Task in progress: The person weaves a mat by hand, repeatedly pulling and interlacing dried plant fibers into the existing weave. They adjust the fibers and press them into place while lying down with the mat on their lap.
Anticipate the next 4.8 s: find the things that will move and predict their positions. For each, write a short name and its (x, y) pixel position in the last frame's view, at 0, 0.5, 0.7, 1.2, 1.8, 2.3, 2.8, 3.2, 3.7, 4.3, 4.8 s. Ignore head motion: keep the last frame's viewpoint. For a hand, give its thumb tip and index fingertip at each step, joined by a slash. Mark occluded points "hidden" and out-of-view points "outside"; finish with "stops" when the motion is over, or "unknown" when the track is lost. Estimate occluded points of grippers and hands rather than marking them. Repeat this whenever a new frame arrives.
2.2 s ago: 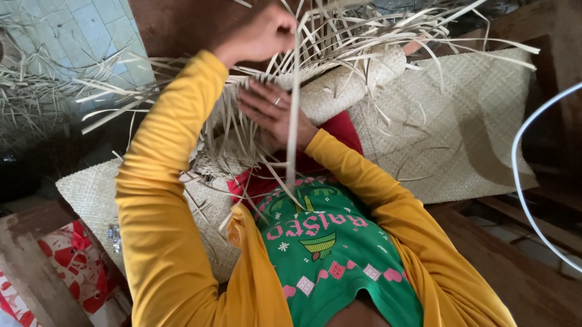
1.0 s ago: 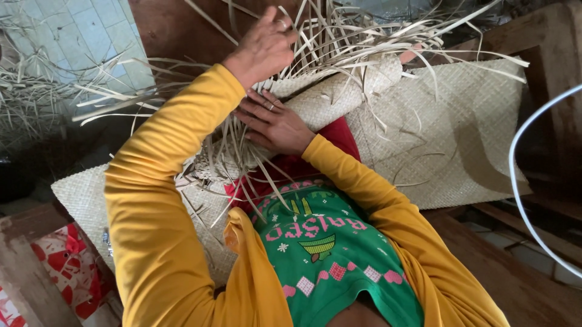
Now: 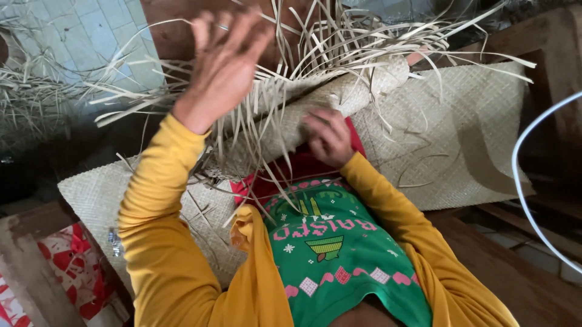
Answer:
partly woven rolled straw mat with loose fibers: (298, 104) (305, 101) (305, 101) (300, 105) (300, 95) stops
left hand: (240, 57)/(268, 38) (266, 65)/(263, 79) (267, 66)/(262, 79) (277, 79)/(265, 88) (261, 72)/(264, 79) (263, 65)/(263, 76) (254, 61)/(261, 68) (270, 65)/(262, 74) (267, 64)/(259, 75) (266, 60)/(261, 74) (273, 64)/(264, 75)
right hand: (315, 131)/(306, 121) (337, 121)/(336, 119) (331, 111)/(331, 111) (319, 109)/(336, 114) (294, 55)/(292, 54) (305, 47)/(302, 40) (321, 42)/(325, 37) (285, 61)/(289, 58) (284, 54)/(293, 56) (280, 86)/(273, 89) (279, 80)/(275, 84)

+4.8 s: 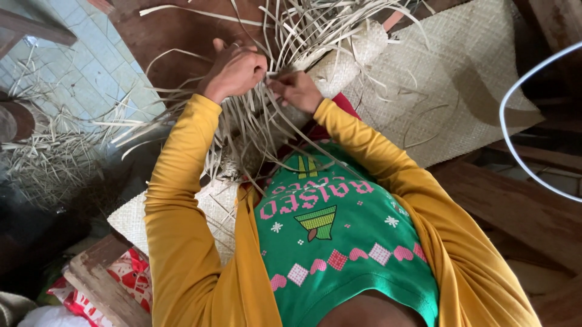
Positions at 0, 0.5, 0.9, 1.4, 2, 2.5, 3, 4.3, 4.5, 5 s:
left hand: (258, 70)/(253, 83) (263, 79)/(255, 87) (265, 75)/(260, 83) (265, 75)/(263, 80) (267, 70)/(252, 75) (268, 83)/(256, 82) (270, 75)/(255, 77) (270, 69)/(252, 72) (276, 50)/(263, 53) outside
right hand: (268, 84)/(266, 87) (273, 63)/(272, 68) (275, 63)/(269, 66) (277, 74)/(271, 77) (278, 76)/(274, 79) (275, 72)/(273, 77) (280, 64)/(276, 66) (268, 92)/(257, 83) (261, 118)/(247, 109) (260, 127)/(248, 109)

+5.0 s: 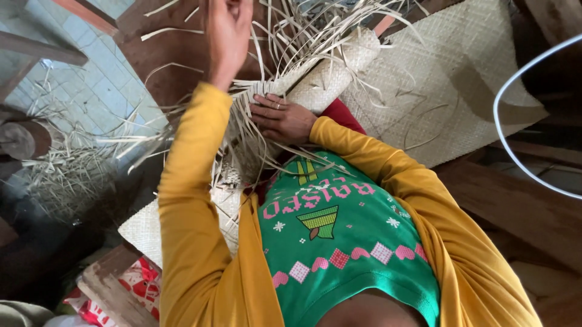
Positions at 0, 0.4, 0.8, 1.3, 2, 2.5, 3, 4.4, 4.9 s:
left hand: (260, 7)/(253, 0) (238, 19)/(235, 15) (278, 68)/(278, 62) (271, 77)/(275, 67) (230, 93)/(222, 80) (259, 77)/(255, 93) (258, 78)/(251, 90) (254, 82)/(253, 91) (261, 78)/(256, 86)
right hand: (262, 134)/(249, 118) (263, 136)/(253, 119) (263, 137)/(254, 123) (264, 135)/(253, 122) (263, 135)/(251, 120) (265, 134)/(253, 120) (271, 89)/(266, 88) (270, 85)/(268, 87) (272, 95)/(261, 90)

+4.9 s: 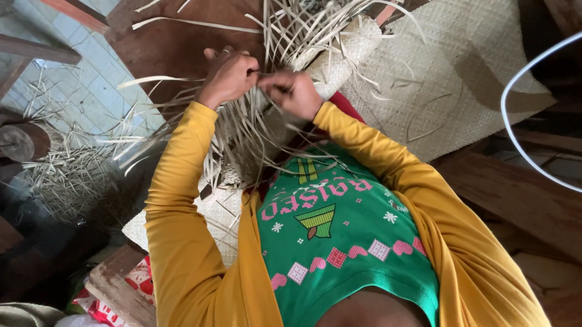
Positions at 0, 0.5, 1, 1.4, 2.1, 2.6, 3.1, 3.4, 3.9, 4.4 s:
left hand: (257, 71)/(252, 79) (240, 74)/(246, 83) (263, 80)/(251, 88) (259, 72)/(255, 81) (263, 68)/(251, 81) (266, 79)/(248, 81) (267, 73)/(252, 80) (264, 73)/(251, 80) (269, 70)/(251, 75) (263, 23)/(252, 32)
right hand: (269, 88)/(258, 83) (264, 87)/(261, 90) (279, 29)/(273, 46) (265, 63)/(266, 67) (271, 82)/(272, 84) (275, 48)/(274, 57) (278, 68)/(269, 60) (278, 60)/(272, 64) (271, 92)/(263, 85) (258, 126)/(242, 119)

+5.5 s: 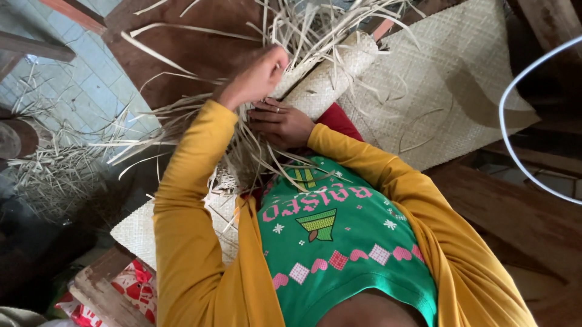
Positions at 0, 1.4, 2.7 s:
partly woven rolled straw mat with loose fibers: (286, 100) (287, 99) (267, 105)
left hand: (283, 71)/(285, 74) (262, 96)/(261, 91) (200, 144)/(199, 139)
right hand: (261, 134)/(248, 126) (260, 133)/(257, 128) (267, 82)/(263, 74)

